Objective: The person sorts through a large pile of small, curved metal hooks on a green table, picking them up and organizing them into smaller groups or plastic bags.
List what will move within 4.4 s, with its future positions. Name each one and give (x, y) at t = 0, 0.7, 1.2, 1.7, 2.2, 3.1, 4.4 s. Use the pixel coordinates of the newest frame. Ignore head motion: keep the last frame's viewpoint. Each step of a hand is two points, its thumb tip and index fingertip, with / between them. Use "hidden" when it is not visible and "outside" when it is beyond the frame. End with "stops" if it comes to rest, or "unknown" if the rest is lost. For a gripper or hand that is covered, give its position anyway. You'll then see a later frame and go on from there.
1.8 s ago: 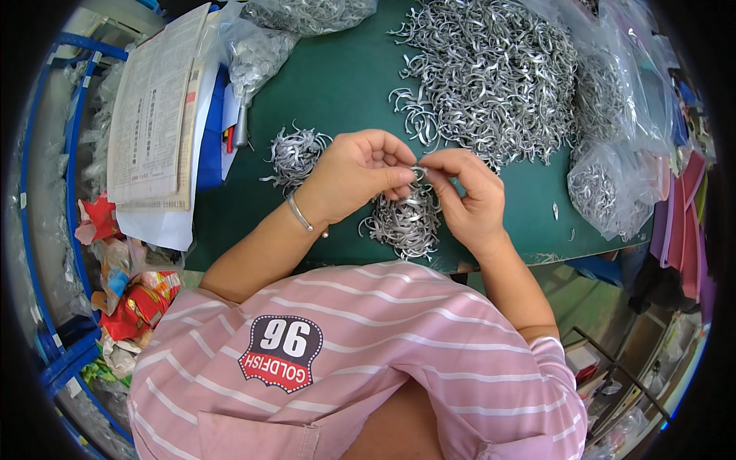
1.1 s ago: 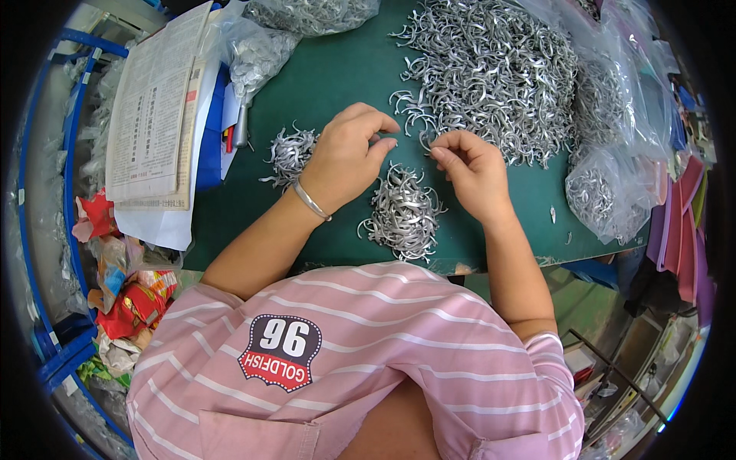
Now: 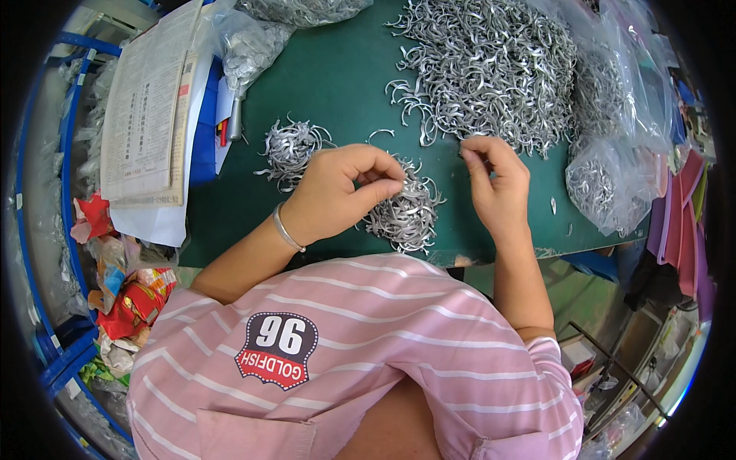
curved metal hook: (461, 140) (433, 163) (421, 194) hidden hidden hidden hidden
curved metal hook: hidden hidden hidden (422, 135) (427, 127) (397, 143) hidden
left hand: (392, 189)/(394, 180) (406, 174)/(410, 147) (398, 200)/(403, 192) (390, 189)/(390, 182) (394, 158)/(399, 139) (381, 138)/(382, 123) (392, 131)/(394, 127)
right hand: (468, 153)/(465, 146) (456, 143)/(445, 138) (441, 184)/(436, 185) (440, 139)/(435, 132) (435, 138)/(431, 129) (448, 139)/(445, 136) (439, 154)/(435, 151)

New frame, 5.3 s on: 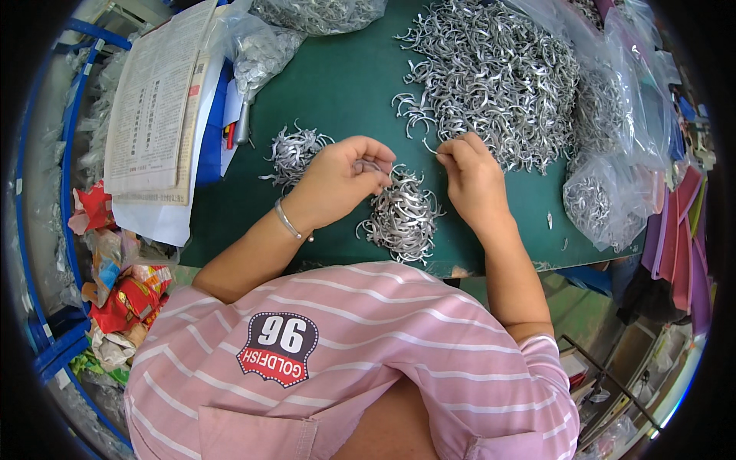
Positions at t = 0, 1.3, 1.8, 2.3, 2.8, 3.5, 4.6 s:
curved metal hook: (429, 146) (420, 172) (419, 180) (411, 189) hidden hidden hidden
left hand: (384, 174)/(390, 161) (406, 160)/(416, 153) (406, 163)/(413, 165) (402, 183)/(405, 169) (287, 144)/(288, 138) (396, 152)/(398, 141) (374, 148)/(373, 128)
right hand: (444, 158)/(445, 152) (423, 175)/(424, 161) (422, 188)/(428, 177) (417, 195)/(414, 185) (432, 140)/(435, 136) (417, 170)/(418, 165) (432, 139)/(434, 130)

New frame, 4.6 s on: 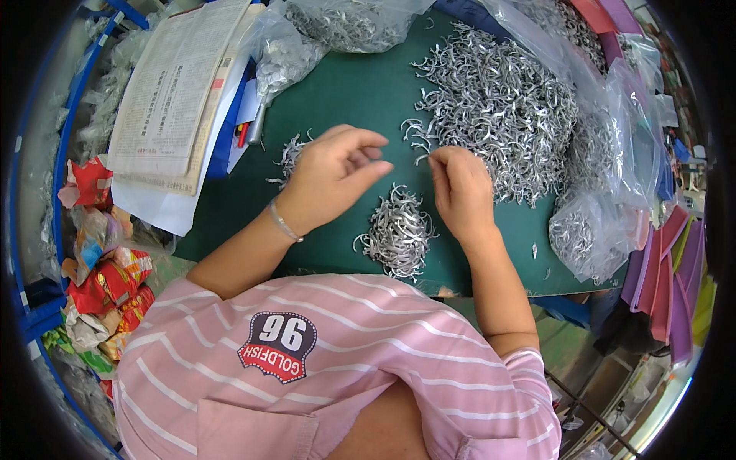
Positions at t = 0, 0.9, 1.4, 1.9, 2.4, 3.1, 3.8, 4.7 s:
curved metal hook: hidden hidden (425, 151) (421, 188) hidden hidden hidden hidden
left hand: (381, 167)/(383, 148) (395, 230)/(398, 218) (390, 197)/(391, 186) (406, 190)/(407, 181) (399, 219)/(398, 211) (406, 134)/(405, 119) (407, 153)/(412, 146) (394, 162)/(399, 147)
right hand: (434, 165)/(438, 157) (437, 190)/(441, 183) (437, 157)/(440, 155) (426, 196)/(443, 178) (424, 176)/(423, 168) (529, 206)/(531, 205) (541, 196)/(544, 183) (440, 160)/(437, 151)

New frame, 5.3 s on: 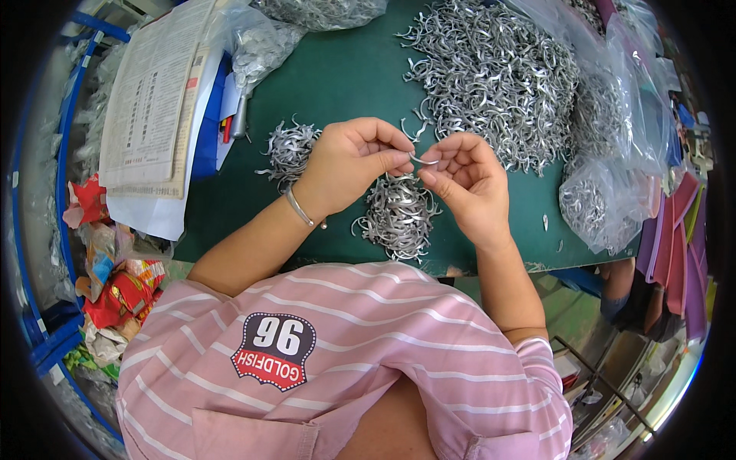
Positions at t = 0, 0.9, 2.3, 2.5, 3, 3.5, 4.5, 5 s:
curved metal hook: hidden hidden (406, 130) (409, 130) (423, 167) (417, 188) hidden hidden
left hand: (404, 157)/(407, 146) (387, 142)/(395, 131) (389, 113)/(393, 105) (394, 132)/(399, 126) (409, 177)/(411, 158) (402, 184)/(407, 175) (418, 151)/(419, 153) (282, 132)/(280, 129)
right hand: (425, 175)/(437, 142) (586, 183)/(593, 175) (411, 220)/(414, 211) (420, 206)/(423, 197) (430, 174)/(432, 164) (428, 196)/(425, 188) (444, 152)/(444, 141) (436, 129)/(436, 128)

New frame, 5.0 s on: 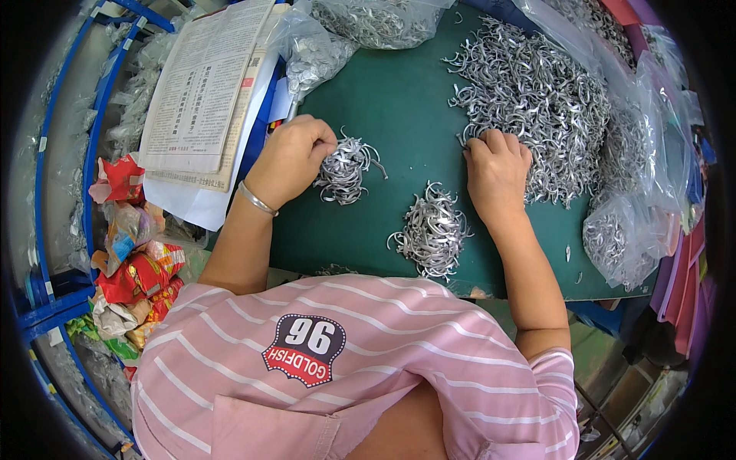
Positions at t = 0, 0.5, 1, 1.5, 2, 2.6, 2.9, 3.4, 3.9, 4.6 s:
large bunch of metal hooks: (432, 231) (432, 231) (432, 231) (432, 231) (432, 231) (432, 231) (433, 230) (432, 227) (435, 211) (444, 208)
curved metal hook: hidden (458, 147) (421, 158) hidden hidden hidden hidden hidden hidden hidden
curved metal hook: hidden hidden (457, 132) (456, 130) (449, 170) hidden hidden hidden hidden hidden
left hand: (330, 141)/(328, 138) (402, 156)/(404, 149) (406, 143)/(410, 139) (331, 143)/(332, 140) (439, 169)/(444, 153) (433, 216)/(439, 204) (428, 185)/(437, 170) (436, 172)/(442, 161) (429, 174)/(434, 162) (415, 163)/(434, 158)
right hand: (475, 154)/(474, 154) (471, 159)/(472, 157) (480, 151)/(481, 148) (463, 147)/(466, 145) (456, 186)/(457, 178) (499, 208)/(503, 203) (426, 274)/(457, 194) (409, 232)/(434, 178) (411, 222)/(422, 179) (434, 219)/(443, 187)

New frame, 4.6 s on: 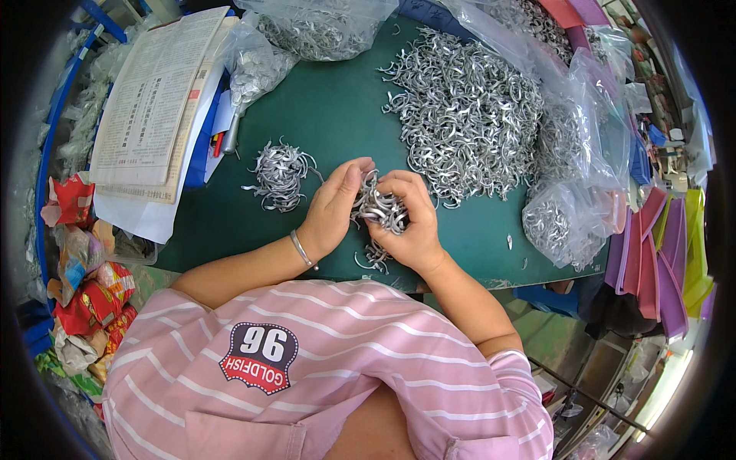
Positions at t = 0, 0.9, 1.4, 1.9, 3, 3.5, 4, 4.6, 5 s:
large bunch of metal hooks: (381, 208) (404, 206) (412, 197) (611, 134) hidden hidden hidden hidden hidden
small bunch of metal hooks: hidden hidden (379, 238) (379, 238) (379, 238) (355, 224) (375, 232) (442, 202) hidden
left hand: (351, 168)/(370, 164) (353, 167)/(377, 179) (349, 169)/(370, 183) (342, 168)/(371, 182) (342, 196)/(346, 175) (337, 214)/(344, 190) (333, 211)/(341, 187) (380, 263)/(387, 206) (389, 270)/(406, 238)
right hand: (372, 221)/(379, 189) (415, 211)/(417, 168) (419, 207)/(420, 158) (626, 132)/(618, 111) (372, 248)/(406, 181) (342, 245)/(346, 189) (361, 248)/(363, 233) (451, 159)/(444, 161) (627, 109)/(624, 111)

